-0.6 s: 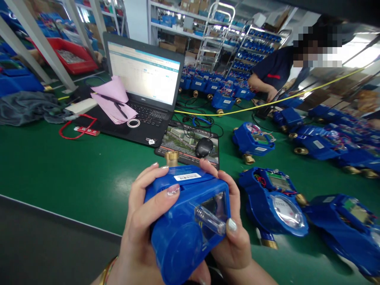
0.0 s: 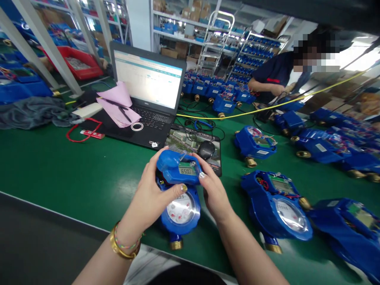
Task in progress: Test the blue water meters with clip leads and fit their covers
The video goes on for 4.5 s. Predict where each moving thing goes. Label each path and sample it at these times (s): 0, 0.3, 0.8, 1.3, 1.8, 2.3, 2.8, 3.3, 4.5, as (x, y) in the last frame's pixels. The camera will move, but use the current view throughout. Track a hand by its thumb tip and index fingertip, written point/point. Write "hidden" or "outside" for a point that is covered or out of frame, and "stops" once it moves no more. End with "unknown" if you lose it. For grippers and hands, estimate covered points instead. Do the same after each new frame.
blue meter cover with window: (179, 167) (186, 159) (196, 148) (197, 147) (182, 168) (176, 167) (172, 169) stops
left hand: (186, 181)/(166, 149) (181, 182)/(168, 152) (185, 178)/(178, 150) (183, 177)/(178, 149) (180, 178)/(172, 147) (172, 179)/(155, 139) (169, 182)/(157, 151) (169, 177)/(150, 147) (172, 172)/(147, 152)
right hand: (198, 176)/(195, 153) (200, 174)/(198, 148) (209, 166)/(199, 151) (209, 167)/(200, 151) (195, 193)/(200, 152) (191, 187)/(193, 147) (185, 186)/(189, 148) stops

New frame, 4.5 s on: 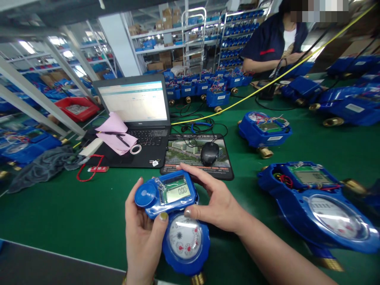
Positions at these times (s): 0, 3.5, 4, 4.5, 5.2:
blue water meter: (183, 228) hidden hidden (191, 222) (186, 227)

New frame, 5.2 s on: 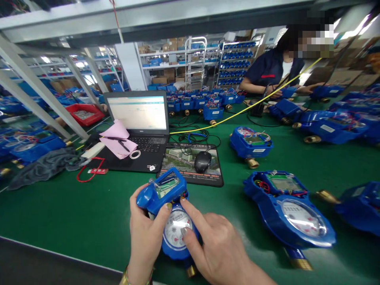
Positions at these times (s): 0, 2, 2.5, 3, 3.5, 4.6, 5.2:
blue meter cover with window: (162, 191) (162, 188) (162, 190) (161, 190) (162, 190) (160, 190) (222, 213)
left hand: (165, 200)/(147, 187) (165, 198)/(145, 185) (168, 199)/(147, 186) (168, 199)/(147, 185) (168, 198)/(147, 185) (163, 196)/(146, 182) (194, 231)/(182, 198)
right hand: (189, 228)/(183, 201) (186, 225)/(184, 204) (191, 226)/(185, 203) (191, 225)/(187, 197) (191, 225)/(185, 198) (194, 222)/(188, 196) (227, 222)/(227, 194)

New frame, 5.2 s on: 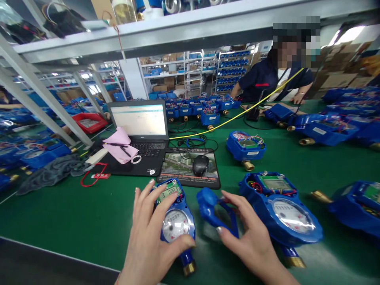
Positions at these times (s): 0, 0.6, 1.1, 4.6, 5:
blue meter cover with window: (217, 212) (216, 212) (214, 212) (212, 206) (220, 206)
left hand: (189, 228)/(179, 197) (172, 212)/(178, 200) (176, 209)/(179, 200) outside outside
right hand: (221, 221)/(222, 194) (219, 217)/(220, 198) (219, 218)/(219, 197) (211, 214)/(216, 192) (151, 158)/(153, 157)

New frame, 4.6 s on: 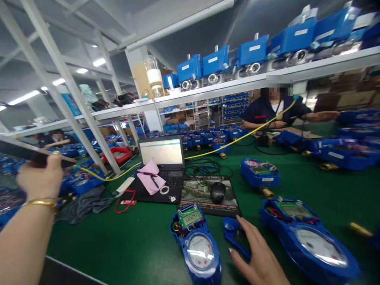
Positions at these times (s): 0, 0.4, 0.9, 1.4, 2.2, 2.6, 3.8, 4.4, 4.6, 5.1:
blue meter cover with window: (236, 236) (249, 245) stops
smartphone: (36, 154) (49, 206) (92, 202) (109, 180) (109, 231) outside outside outside outside outside
yellow charging cable: (214, 151) (214, 151) (131, 187) (150, 147) (209, 165) stops
left hand: (63, 156)/(61, 158) (60, 194)/(76, 191) (80, 207)/(95, 194) (107, 178)/(117, 175) (128, 242)/(112, 234) unknown
right hand: (237, 243)/(238, 219) (178, 182)/(179, 182) (112, 171)/(115, 173) (137, 131)/(140, 130) (120, 260)/(116, 219) outside/(154, 260) outside outside outside outside

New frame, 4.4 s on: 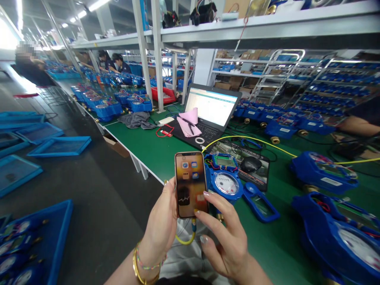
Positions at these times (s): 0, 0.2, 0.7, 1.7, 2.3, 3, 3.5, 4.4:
smartphone: (191, 184) (192, 185) (194, 186) (198, 187) (202, 189) (213, 195) stops
left hand: (172, 178)/(189, 168) (174, 178)/(191, 167) (176, 177)/(192, 172) (181, 178)/(196, 169) (185, 179)/(198, 171) (194, 186)/(207, 175) (199, 192)/(207, 178) (196, 188)/(208, 177)
right hand: (208, 235)/(197, 217) (207, 236)/(196, 218) (211, 244)/(205, 219) (214, 255)/(203, 242) (231, 219)/(220, 194) (238, 203)/(232, 175) (239, 198)/(232, 188) (235, 209)/(219, 187)

